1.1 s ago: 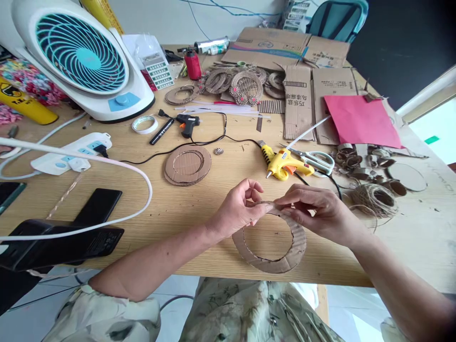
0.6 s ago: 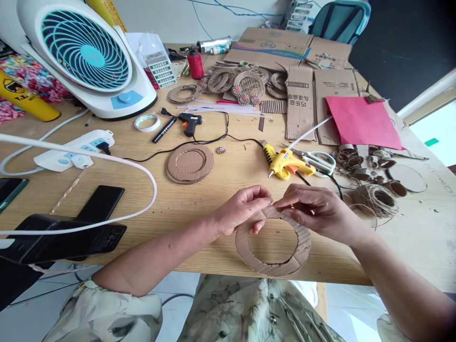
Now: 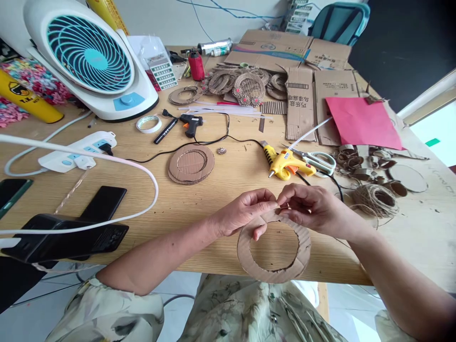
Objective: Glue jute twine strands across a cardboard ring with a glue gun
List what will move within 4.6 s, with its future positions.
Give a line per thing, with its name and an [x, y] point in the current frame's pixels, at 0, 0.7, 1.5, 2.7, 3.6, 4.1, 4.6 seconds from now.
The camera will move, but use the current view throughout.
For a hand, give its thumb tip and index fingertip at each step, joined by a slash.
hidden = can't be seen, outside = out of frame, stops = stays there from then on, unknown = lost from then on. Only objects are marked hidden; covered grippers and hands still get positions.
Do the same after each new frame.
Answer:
corrugated cardboard ring: [274, 245] [269, 227] [270, 223] [273, 229] [271, 234] stops
jute twine strand: [281, 208] [290, 200] [300, 185] [296, 189] [299, 191] stops
left hand: [281, 203]/[275, 208] [270, 185]/[268, 199] [271, 192]/[271, 187] [277, 208]/[276, 196] [276, 213]/[275, 200] [276, 213]/[273, 202] [276, 213]/[271, 203]
right hand: [282, 213]/[280, 209] [292, 205]/[281, 190] [317, 186]/[311, 177] [290, 171]/[293, 159] [298, 178]/[300, 155] stops

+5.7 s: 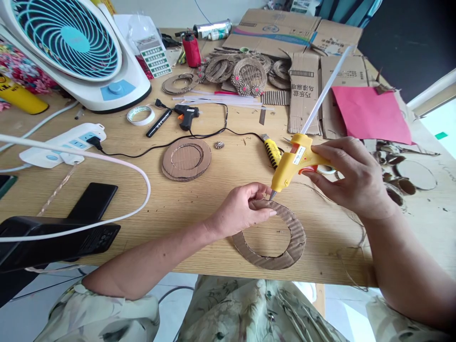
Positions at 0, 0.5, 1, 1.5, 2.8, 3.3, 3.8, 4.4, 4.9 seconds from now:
corrugated cardboard ring: [268, 235] [267, 233] [273, 236] [272, 235] [270, 233] [273, 228] [277, 231] [278, 237] [282, 241]
yellow hot glue gun: [299, 158] [304, 154] [281, 156] stops
jute twine strand: [305, 186] [304, 185] [286, 188] [280, 192] [278, 201] [276, 196] [277, 200] [275, 203] [277, 204]
left hand: [277, 214]/[271, 200] [275, 213]/[275, 196] [279, 214]/[278, 195] [278, 211]/[275, 190] [278, 205]/[269, 186] [271, 190]/[268, 186] [275, 195]/[274, 195] [276, 199]/[276, 198] [277, 201]/[280, 200]
right hand: [305, 174]/[308, 148] [307, 169]/[311, 143] [285, 169]/[287, 151] [285, 199]/[272, 189] [285, 204]/[280, 206] [285, 207]/[276, 202] [287, 209]/[278, 206] [285, 214]/[275, 209] [286, 214]/[278, 210]

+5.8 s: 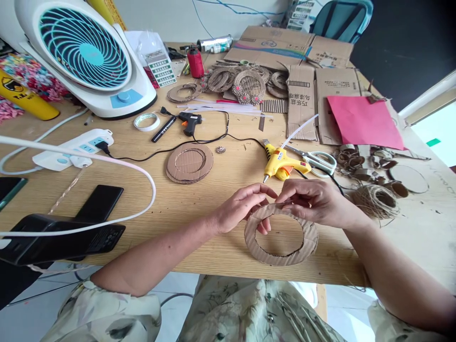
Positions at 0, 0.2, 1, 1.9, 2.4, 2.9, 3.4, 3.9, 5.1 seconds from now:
corrugated cardboard ring: [281, 234] [282, 238] [272, 235] [272, 237] [271, 237] [271, 238] [271, 237] [276, 244] [272, 239]
yellow hot glue gun: [281, 161] [281, 161] [282, 162] [296, 162] [293, 164] [293, 164] [298, 163] [279, 159] [279, 159]
jute twine strand: [278, 201] [278, 201] [286, 191] [303, 198] [302, 197] [301, 197] [304, 198] [289, 200] [280, 207]
left hand: [271, 197]/[276, 199] [273, 201]/[274, 204] [269, 211]/[277, 201] [277, 217]/[275, 203] [278, 217]/[276, 203] [278, 217]/[276, 203] [277, 216]/[273, 197] [285, 226]/[272, 211] [283, 219]/[267, 212]
right hand: [284, 210]/[278, 207] [286, 210]/[279, 202] [282, 175]/[286, 158] [298, 176]/[305, 151] [297, 177]/[303, 154] [298, 177]/[304, 155] [300, 175]/[307, 151] [283, 169]/[287, 153] [287, 211]/[283, 213]

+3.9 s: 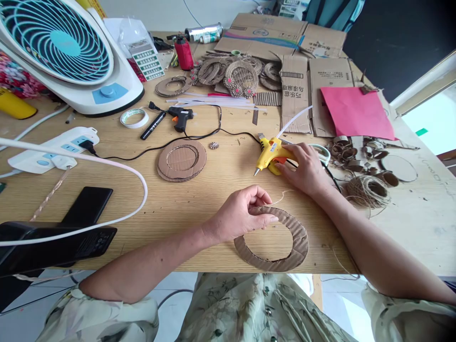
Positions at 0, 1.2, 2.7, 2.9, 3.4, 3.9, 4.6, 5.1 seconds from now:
corrugated cardboard ring: [271, 238] [267, 234] [276, 233] [276, 234] [277, 235] [270, 230] [273, 235] [268, 230]
yellow hot glue gun: [274, 153] [273, 153] [273, 153] [273, 153] [273, 153] [274, 153] [280, 150] [291, 154]
jute twine strand: [284, 195] [275, 202] [273, 199] [273, 201] [272, 200] [292, 200] [295, 202] [299, 200]
left hand: [280, 220]/[267, 206] [279, 214]/[262, 208] [272, 198]/[260, 204] [273, 198]/[260, 204] [274, 196]/[264, 204] [271, 205]/[267, 194] [275, 214]/[277, 207] [273, 210]/[269, 202]
right hand: [278, 164]/[282, 147] [282, 205]/[278, 208] [283, 208]/[276, 206] [282, 209]/[275, 206] [280, 209]/[273, 206] [286, 168]/[285, 160] [283, 160]/[287, 145] [292, 170]/[297, 146]

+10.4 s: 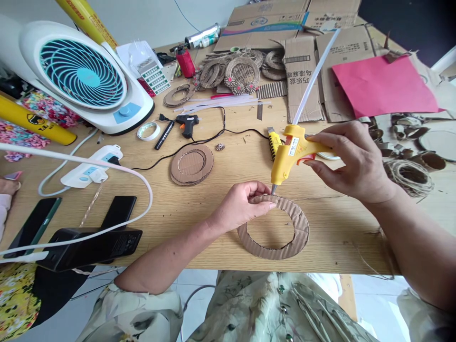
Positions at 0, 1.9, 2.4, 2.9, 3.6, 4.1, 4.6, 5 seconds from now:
yellow hot glue gun: [296, 150] [287, 151] stops
jute twine strand: [310, 198] [306, 199] [302, 200] [295, 198] [278, 197] [279, 196] [276, 194] [271, 192]
left hand: [277, 206]/[272, 198] [279, 211]/[269, 195] [279, 210]/[269, 194] [280, 209]/[270, 195] [279, 206]/[272, 198] [279, 205]/[271, 200] [281, 199]/[266, 196] [264, 175]/[264, 193]

